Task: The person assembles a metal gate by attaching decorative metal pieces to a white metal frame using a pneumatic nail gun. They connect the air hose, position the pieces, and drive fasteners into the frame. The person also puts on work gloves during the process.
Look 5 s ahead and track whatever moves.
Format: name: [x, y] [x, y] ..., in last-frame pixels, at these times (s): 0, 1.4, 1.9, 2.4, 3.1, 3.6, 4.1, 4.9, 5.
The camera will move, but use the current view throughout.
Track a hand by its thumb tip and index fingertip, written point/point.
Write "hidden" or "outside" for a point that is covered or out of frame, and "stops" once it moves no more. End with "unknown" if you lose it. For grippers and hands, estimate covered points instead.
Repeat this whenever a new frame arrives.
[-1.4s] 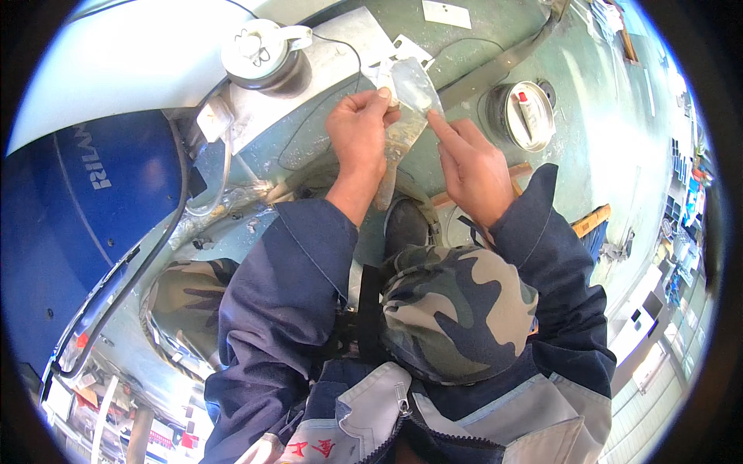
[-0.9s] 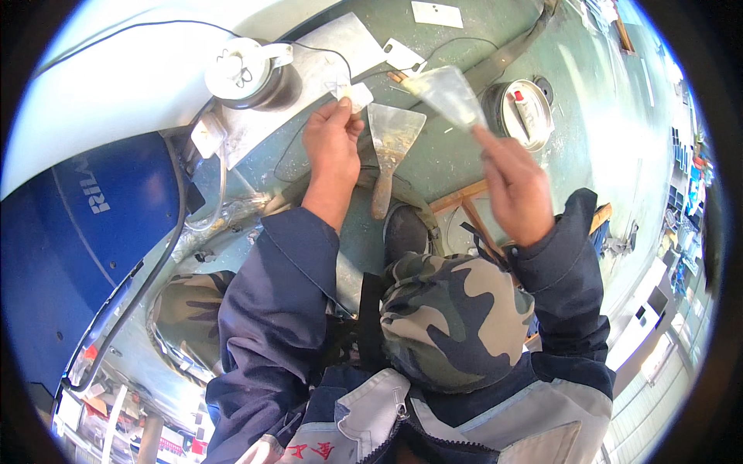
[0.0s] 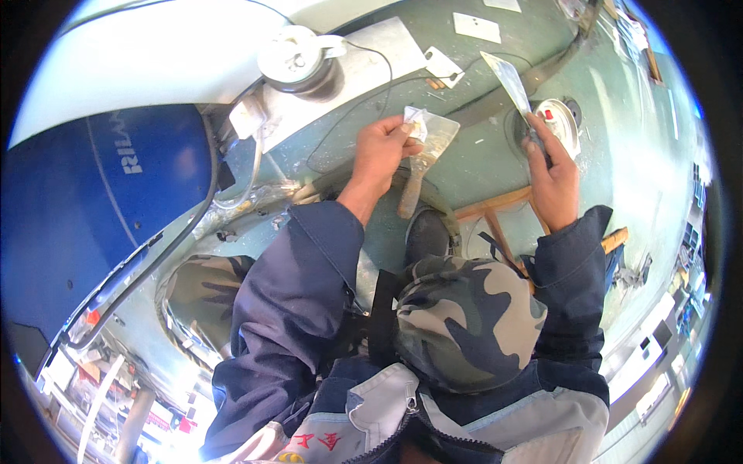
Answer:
putty knife with grey handle: [517, 95] [483, 122] [499, 111] [492, 120] [500, 118] [494, 113] [553, 131] [562, 145] [566, 144]
putty knife with wooden handle: [421, 162] [422, 150] [443, 137] [432, 133] [422, 117] [480, 116] [542, 133] [547, 143] [551, 142]
crumpled white paper scrap: [414, 123] hidden outside stops
left hand: [412, 125]/[415, 122] [427, 171]/[403, 163] [438, 167]/[423, 164] [429, 151]/[416, 152] [429, 134]/[434, 146] [464, 133]/[490, 153] [456, 135]/[482, 142] [539, 131]/[523, 127] [543, 131]/[528, 127]
right hand: [531, 145]/[530, 118] [507, 162]/[498, 139] [526, 138]/[510, 117] [515, 155]/[503, 132] [521, 151]/[513, 133] [491, 156]/[509, 120] [519, 153]/[534, 140] [572, 114]/[554, 126] [578, 116]/[560, 127]

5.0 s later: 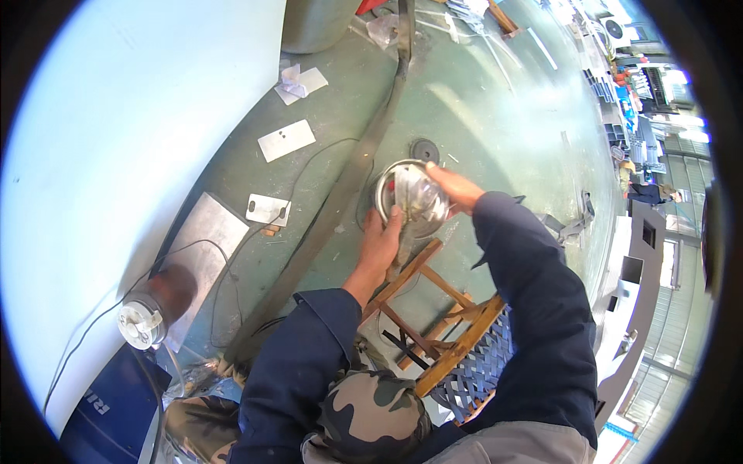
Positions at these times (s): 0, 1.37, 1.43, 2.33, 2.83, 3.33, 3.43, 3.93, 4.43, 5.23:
putty knife with grey handle: [425, 200] [345, 150] [345, 150] hidden hidden hidden hidden hidden hidden hidden
putty knife with wooden handle: [406, 211] [315, 186] [315, 186] hidden hidden hidden hidden hidden hidden hidden
round metal putty can: [410, 198] [333, 150] [333, 150] hidden hidden hidden hidden hidden hidden hidden
left hand: [392, 208]/[382, 202] [303, 342]/[306, 391] [319, 381]/[324, 436] unknown
right hand: [426, 159]/[417, 176] [372, 325]/[370, 347] [396, 378]/[386, 391] unknown

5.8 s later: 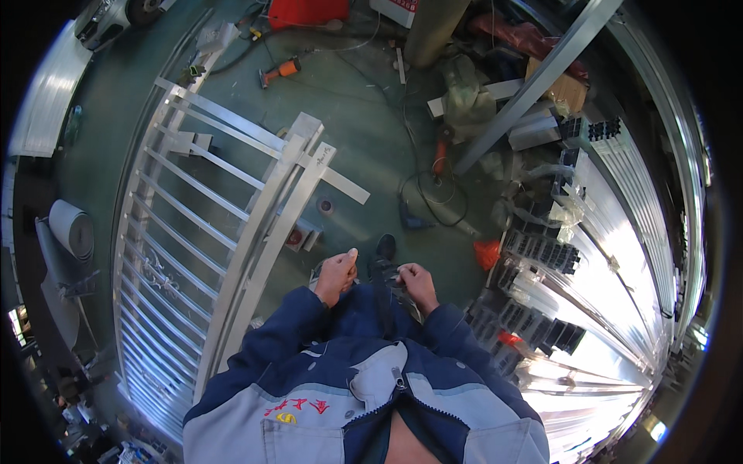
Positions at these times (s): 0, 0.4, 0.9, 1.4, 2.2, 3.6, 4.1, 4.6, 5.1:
clear air hose with metal coupler: hidden hidden hidden [345, 38] [345, 38] [343, 23] [337, 21] hidden hidden
left hand: [352, 251]/[350, 272] [367, 263]/[369, 270] [360, 198]/[364, 215] [375, 134]/[378, 141] [336, 76]/[343, 80] [303, 43]/[312, 47] stops
right hand: [401, 269]/[396, 272] [438, 264]/[436, 269] [422, 201]/[421, 205] [419, 118]/[420, 123] [376, 47]/[379, 50] [314, 39]/[316, 45] [304, 44]/[309, 49] [311, 49]/[314, 53] [312, 47]/[313, 46]

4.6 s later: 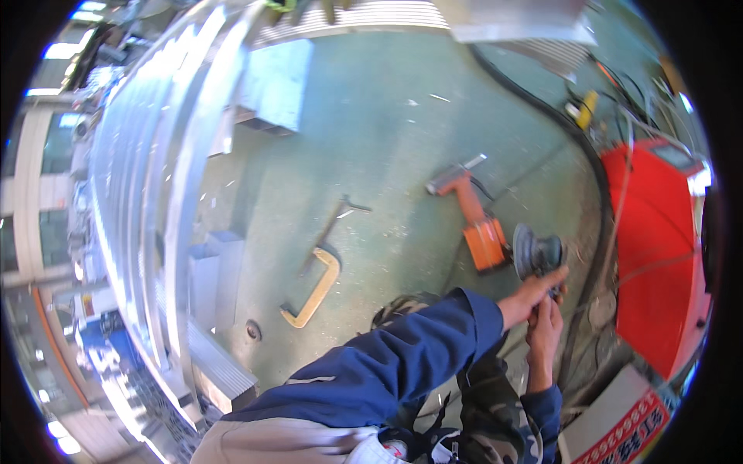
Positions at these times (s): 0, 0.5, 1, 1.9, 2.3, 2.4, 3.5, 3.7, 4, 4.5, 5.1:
dark pneumatic orbital sander: [539, 254] [544, 254] [542, 253] [558, 260] [533, 244] [528, 246] [523, 254] stops
orange pneumatic rivet gun: [475, 218] [475, 218] [475, 218] [475, 218] [475, 218] [475, 218] [483, 229] [483, 231] stops
clear air hose with metal coupler: hidden hidden hidden [562, 418] [573, 408] [571, 401] [565, 391] [564, 392] [564, 388] [569, 375] [570, 372]
left hand: [564, 272]/[561, 285] [566, 262]/[559, 287] [563, 257]/[564, 275] [570, 280]/[562, 289] [543, 262]/[536, 280] [542, 268]/[527, 283] [493, 276]/[500, 268] [491, 279]/[498, 271] [491, 283]/[498, 273] [489, 286]/[496, 276] [489, 289]/[494, 278]
right hand: [548, 298]/[536, 304] [553, 297]/[558, 294] [549, 291]/[559, 285] [545, 310]/[546, 313] [549, 303]/[552, 301] [550, 301]/[553, 300] [500, 301]/[507, 297] [497, 304]/[504, 300] [499, 298]/[507, 294] stops

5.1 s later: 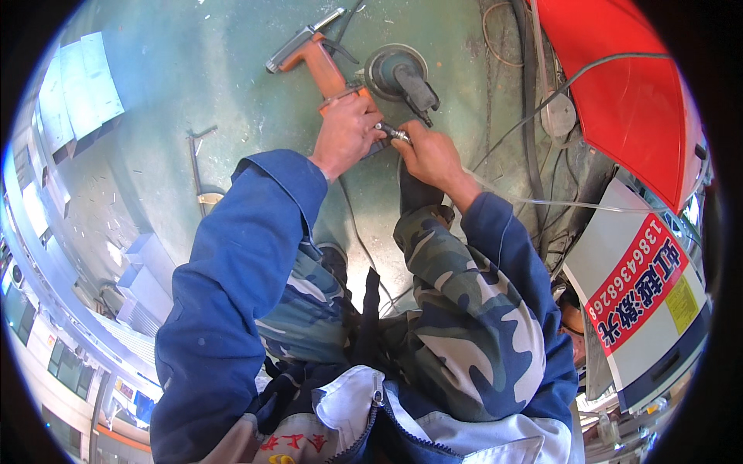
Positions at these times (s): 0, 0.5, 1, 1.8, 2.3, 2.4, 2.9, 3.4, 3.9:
clear air hose with metal coupler: [540, 202] [548, 199] [551, 218] [535, 200] [532, 200] [531, 198] [542, 189] [551, 195] [556, 201]
left hand: [381, 135]/[380, 121] [370, 138]/[372, 121] [368, 135]/[373, 118] [369, 139]/[374, 123] [367, 139]/[373, 127] [367, 139]/[372, 127] [367, 142]/[373, 130] [363, 135]/[369, 118] [278, 73]/[280, 71]
right hand: [395, 143]/[405, 131] [380, 139]/[386, 141] [383, 136]/[384, 136] [380, 143]/[387, 128] [383, 144]/[393, 137] [380, 145]/[391, 136] [378, 144]/[390, 139] [379, 109]/[378, 128] [327, 126]/[359, 90]

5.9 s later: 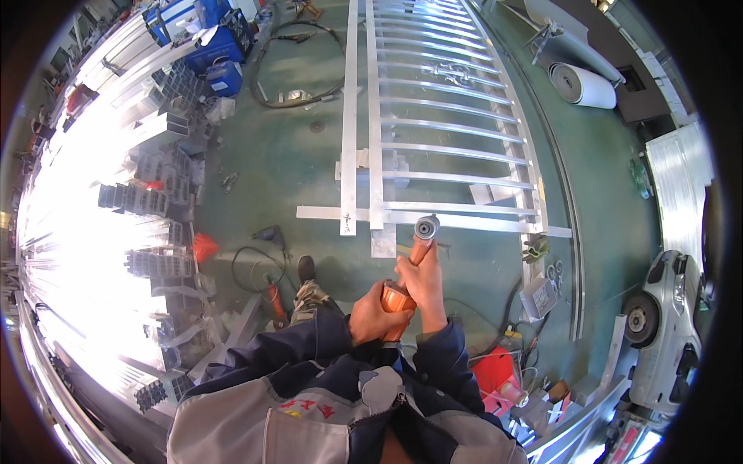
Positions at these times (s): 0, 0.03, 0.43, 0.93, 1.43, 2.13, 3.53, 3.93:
orange pneumatic rivet gun: [409, 273] [404, 266] [308, 173] [303, 160] [287, 95] [313, 37] [360, 50] [322, 117]
clear air hose with metal coupler: [470, 309] [467, 303] [441, 255] [397, 185] [349, 117] [342, 83] [374, 121] [328, 201]
left hand: [409, 315]/[391, 283] [404, 311]/[387, 278] [289, 255]/[295, 241] [225, 207]/[231, 209] [225, 140]/[229, 144] [265, 72]/[265, 77] [340, 86]/[360, 100] [308, 149]/[332, 166]
right hand: [401, 256]/[417, 238] [397, 252]/[412, 233] [304, 179]/[305, 149] [298, 161]/[306, 148] [280, 97]/[289, 85] [306, 28]/[317, 25] [366, 35]/[383, 37] [314, 118]/[343, 131]

